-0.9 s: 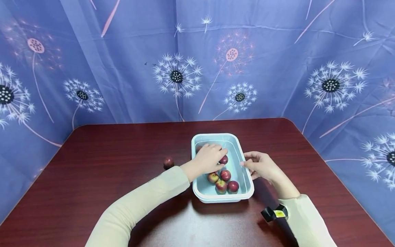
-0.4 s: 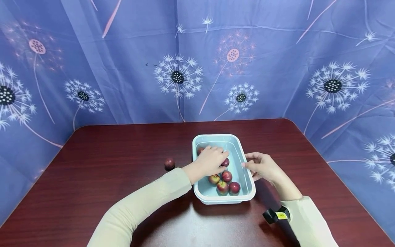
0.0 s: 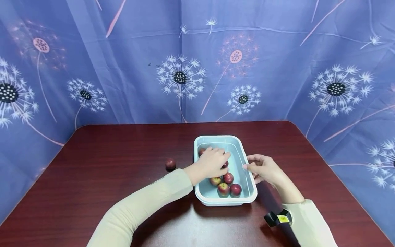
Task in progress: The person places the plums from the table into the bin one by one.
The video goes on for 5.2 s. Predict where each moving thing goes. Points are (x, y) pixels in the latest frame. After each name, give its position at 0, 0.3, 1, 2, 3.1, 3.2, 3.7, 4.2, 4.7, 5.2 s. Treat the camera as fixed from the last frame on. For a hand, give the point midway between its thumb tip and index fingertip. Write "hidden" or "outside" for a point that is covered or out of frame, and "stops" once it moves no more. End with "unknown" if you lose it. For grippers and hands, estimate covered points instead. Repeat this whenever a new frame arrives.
dark red plum: (170, 165) (170, 165) (170, 165) hidden hidden hidden (171, 165) (171, 165) (172, 162) (179, 149)
left hand: (230, 164) (231, 163) (232, 154) (208, 145) (177, 156) (176, 158) (175, 166) (175, 166) (176, 163) (183, 150)

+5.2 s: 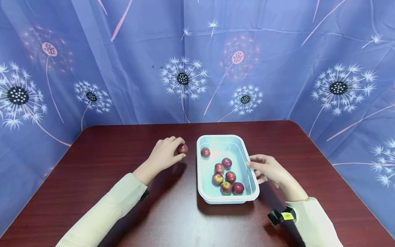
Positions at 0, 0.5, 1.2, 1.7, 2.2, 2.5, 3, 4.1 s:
dark red plum: (182, 149) (194, 141) (209, 141) (216, 149) (217, 159) stops
left hand: (186, 150) (197, 142) (213, 143) (220, 151) (221, 153) (221, 152) (221, 150) (202, 142)
right hand: (249, 162) (249, 161) (249, 162) (250, 162) (249, 162) (249, 162) (249, 161) (251, 149)

